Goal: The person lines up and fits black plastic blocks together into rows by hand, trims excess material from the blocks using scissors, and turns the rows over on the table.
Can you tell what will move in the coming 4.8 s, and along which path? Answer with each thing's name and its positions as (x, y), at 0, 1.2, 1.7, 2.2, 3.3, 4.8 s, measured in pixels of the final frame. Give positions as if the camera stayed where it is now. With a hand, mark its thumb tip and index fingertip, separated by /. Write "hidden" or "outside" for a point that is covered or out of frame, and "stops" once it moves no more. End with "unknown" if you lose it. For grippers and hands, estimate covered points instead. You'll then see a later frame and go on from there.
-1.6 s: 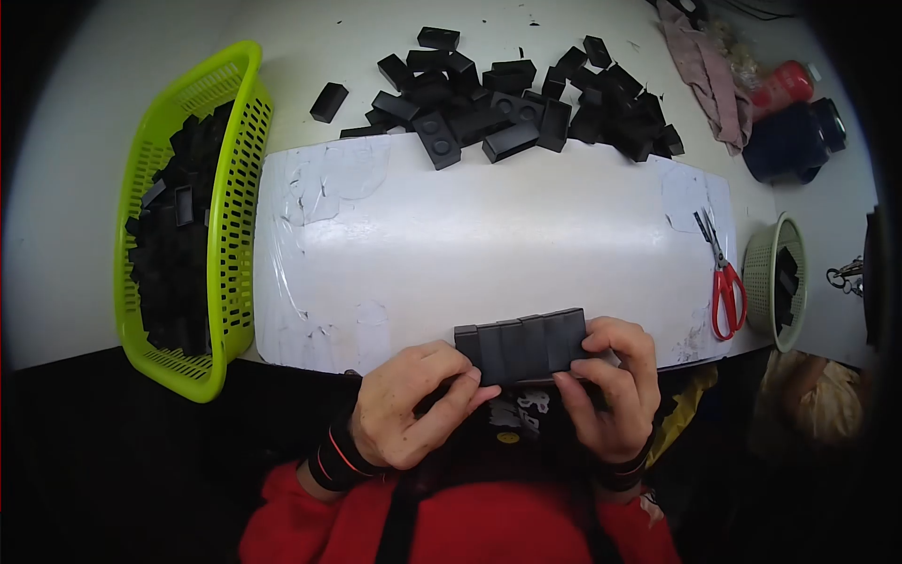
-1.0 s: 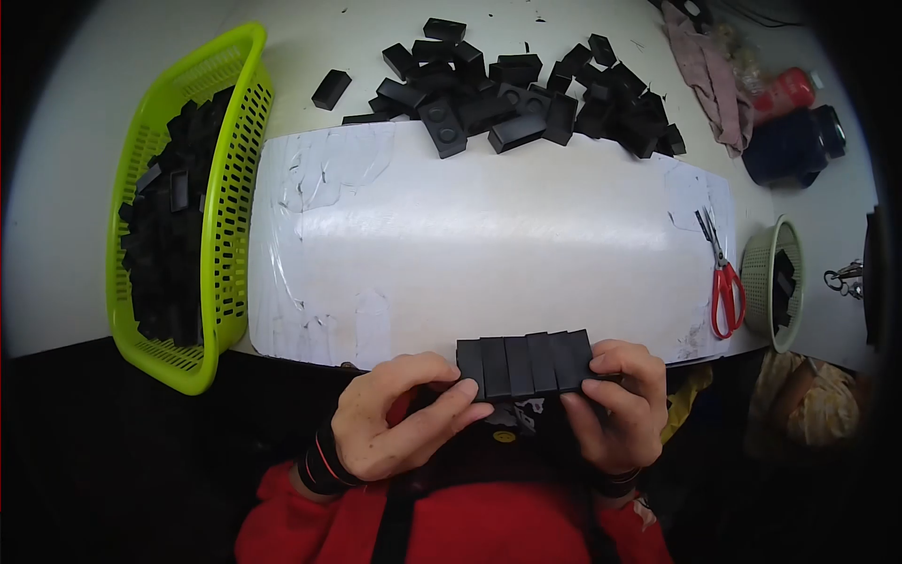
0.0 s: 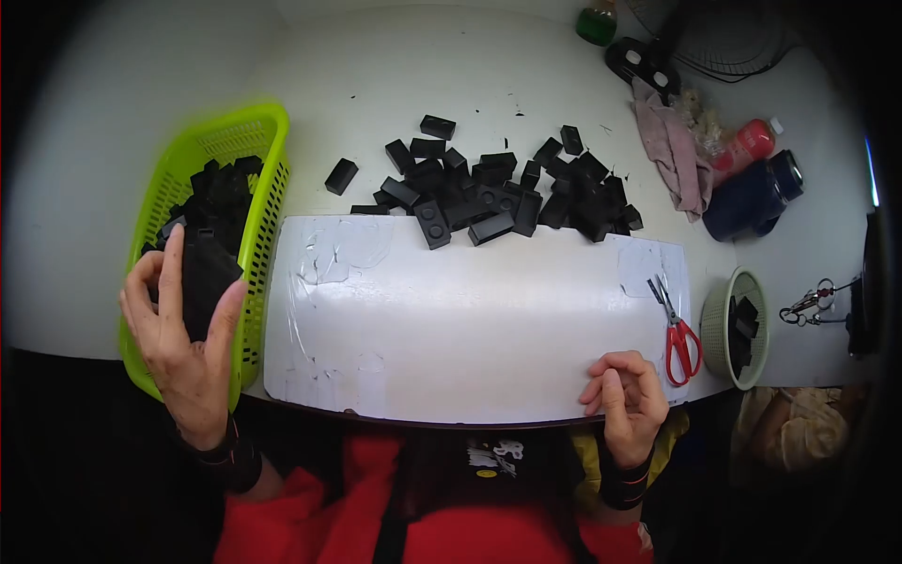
black plastic block: hidden (524, 324) (564, 369) (528, 385) (544, 386) (522, 424)
black plastic block: hidden (424, 236) (423, 368) (447, 366) (456, 371) (453, 358)
left hand: (239, 293)/(195, 234) (410, 281)/(429, 253) (420, 386)/(425, 348) (441, 260)/(444, 232) (450, 414)/(461, 342) (498, 392)/(525, 376)
right hand: (607, 371)/(605, 357) (550, 331)/(530, 290) (594, 363)/(589, 335) (538, 239)/(533, 214) (534, 416)/(546, 362) (484, 424)/(543, 408)

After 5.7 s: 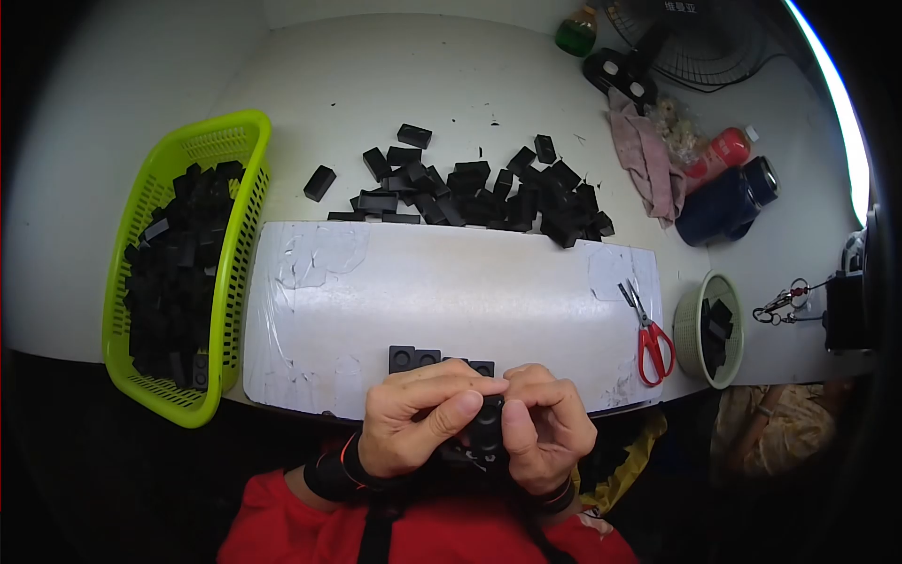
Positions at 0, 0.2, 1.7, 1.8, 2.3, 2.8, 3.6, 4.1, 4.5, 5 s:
black plastic block: (486, 422) (486, 423) (491, 441) (491, 440) (487, 437) (487, 432) (487, 431) (352, 399) (463, 434) hidden
left hand: (471, 397)/(495, 385) (475, 402)/(498, 385) (491, 486)/(510, 395) (490, 483)/(508, 395) (490, 477)/(508, 393) (490, 476)/(508, 391) (489, 474)/(503, 385) (377, 431)/(356, 366) (474, 454)/(449, 376) unknown

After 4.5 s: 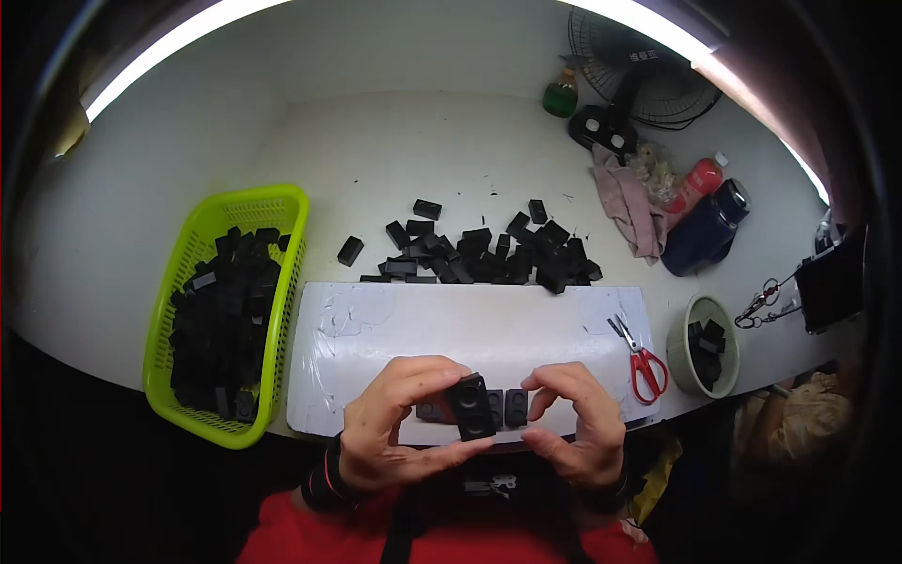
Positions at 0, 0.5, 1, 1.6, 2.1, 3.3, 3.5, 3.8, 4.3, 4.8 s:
black plastic block: (472, 407) (847, 249) hidden hidden hidden hidden hidden hidden hidden hidden
black plastic block: (468, 387) (468, 387) (468, 387) (468, 387) (468, 387) (471, 415) (472, 414) (469, 414) (489, 409) (470, 404)
black plastic block: (447, 396) (447, 396) (447, 396) (447, 396) (447, 396) (450, 412) (451, 413) (446, 412) (468, 410) (449, 405)
black plastic block: (427, 410) (427, 410) (427, 410) (427, 410) (427, 410) (430, 404) (429, 404) (425, 405) (447, 407) (429, 405)
black plastic block: hidden hidden hidden hidden hidden hidden (537, 291) (538, 400) (546, 404) (530, 406)
right hand: (512, 437)/(533, 372) (829, 283)/(855, 224) unknown

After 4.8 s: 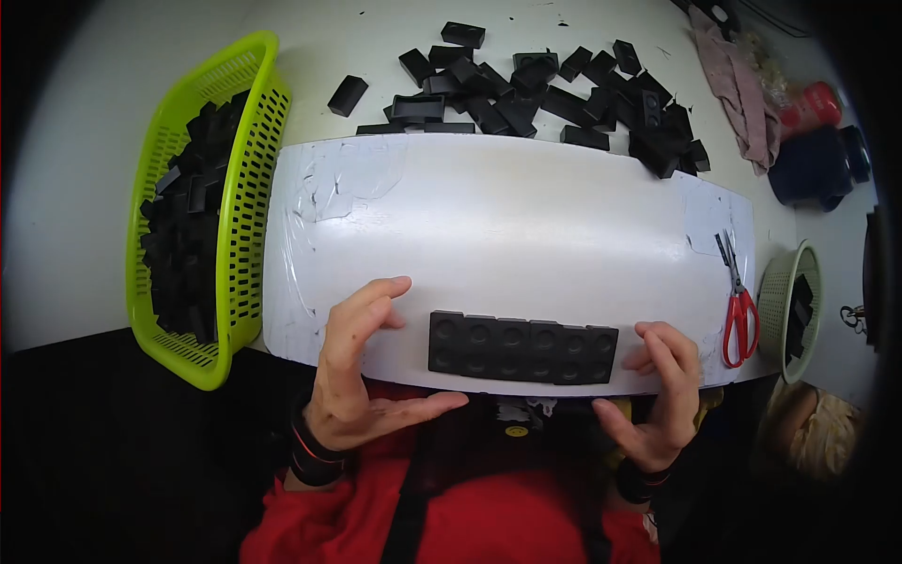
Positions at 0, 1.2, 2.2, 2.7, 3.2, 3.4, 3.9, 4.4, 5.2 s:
red-handled scissors: (737, 298) (737, 298) (737, 312) (743, 388) (567, 404) (568, 405) (568, 408) (656, 345) (714, 299)
black plastic block: (479, 345) (477, 352) hidden hidden hidden hidden hidden (447, 348) (447, 348)
black plastic block: (447, 343) (448, 362) (447, 354) (490, 371) (491, 412) (493, 412) (494, 414) (411, 344) (385, 361)
black plastic block: (600, 355) (607, 366) (620, 359) (620, 359) (620, 359) (620, 359) (620, 359) (620, 359) (628, 364)
left hand: (461, 401)/(396, 297) (457, 339)/(454, 320) (412, 403)/(437, 309) (423, 362)/(502, 356) (423, 401)/(498, 392) (427, 399)/(501, 394) (431, 404)/(511, 392) (372, 370)/(418, 329) (405, 401)/(388, 330)
right hand: (591, 399)/(643, 328) (587, 360)/(602, 330) (736, 345)/(748, 315) (719, 413)/(765, 368) (539, 416)/(591, 370) (535, 418)/(586, 369) (534, 424)/(587, 367) (637, 368)/(684, 319) (617, 385)/(642, 320)

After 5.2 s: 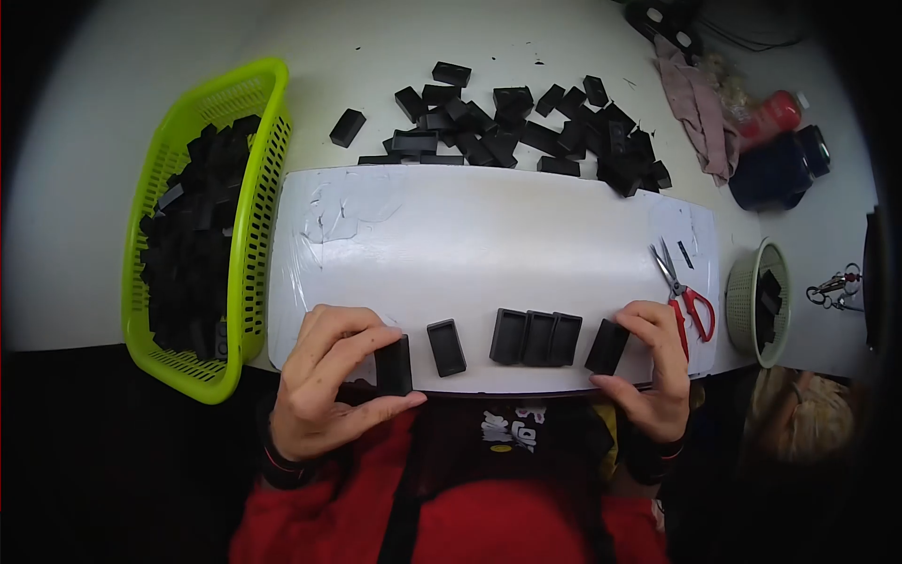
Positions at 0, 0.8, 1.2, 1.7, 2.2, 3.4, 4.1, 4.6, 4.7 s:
black plastic block: (509, 336) (494, 345) (488, 349) (503, 409) (510, 350) hidden hidden hidden hidden
black plastic block: (537, 338) (521, 345) (513, 348) (522, 412) (529, 350) hidden hidden hidden hidden
black plastic block: (447, 347) hidden hidden (483, 409) (489, 352) hidden hidden hidden hidden
black plastic block: (564, 340) (577, 352) (546, 346) (544, 408) (553, 350) hidden hidden hidden hidden
black plastic block: (607, 347) hidden hidden (569, 406) (582, 348) hidden hidden hidden hidden
left hand: (413, 402)/(400, 333) (469, 390)/(503, 313) (484, 385)/(502, 307) (499, 438)/(495, 400) (491, 318)/(478, 304) (224, 292)/(176, 231) (521, 168)/(464, 88) (507, 134)/(509, 62) (513, 146)/(535, 73)
right hand: (600, 377)/(616, 316) (583, 378)/(583, 311) (542, 377)/(538, 313) (542, 428)/(571, 394) (582, 321)/(600, 307) (675, 311)/(688, 267) (548, 170)/(577, 107) (538, 150)/(549, 95) (547, 163)/(556, 102)

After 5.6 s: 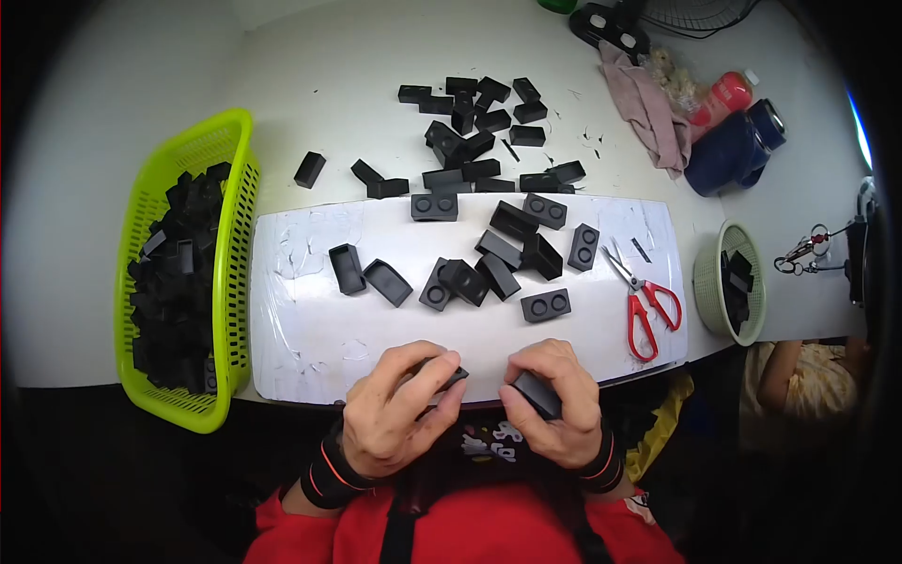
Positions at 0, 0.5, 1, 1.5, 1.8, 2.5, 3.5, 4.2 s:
black plastic block: (445, 376) (466, 370) (476, 375) (468, 379) (466, 378) (466, 378) (493, 371) (489, 375)
black plastic block: (537, 395) (506, 366) (505, 366) (494, 373) (491, 371) (491, 371) (518, 370) (514, 375)
black plastic block: (545, 305) (545, 305) (563, 294) (519, 371) (517, 370) (517, 370) (541, 364) (540, 373)
black plastic block: (464, 281) (464, 281) (463, 282) (436, 374) (438, 376) (438, 376) (466, 373) (461, 375)
black plastic block: (438, 285) (438, 285) (438, 285) (438, 285) (438, 285) (379, 335) (442, 373) (436, 373)
black plastic block: (498, 276) (498, 276) (498, 276) (498, 276) (498, 276) (589, 344) hidden hidden
left hand: (452, 387)/(441, 358) (470, 396)/(466, 364) (439, 307)/(458, 266) (436, 408)/(419, 380) (431, 398)/(417, 336) (384, 364)/(372, 336) (471, 410)/(470, 332) (453, 412)/(449, 333)
right hand: (506, 386)/(518, 347) (504, 351)/(522, 351) (562, 330)/(563, 293) (533, 399)/(521, 355) (537, 324)/(532, 289) (578, 368)/(597, 345) (514, 404)/(544, 321) (514, 404)/(537, 337)

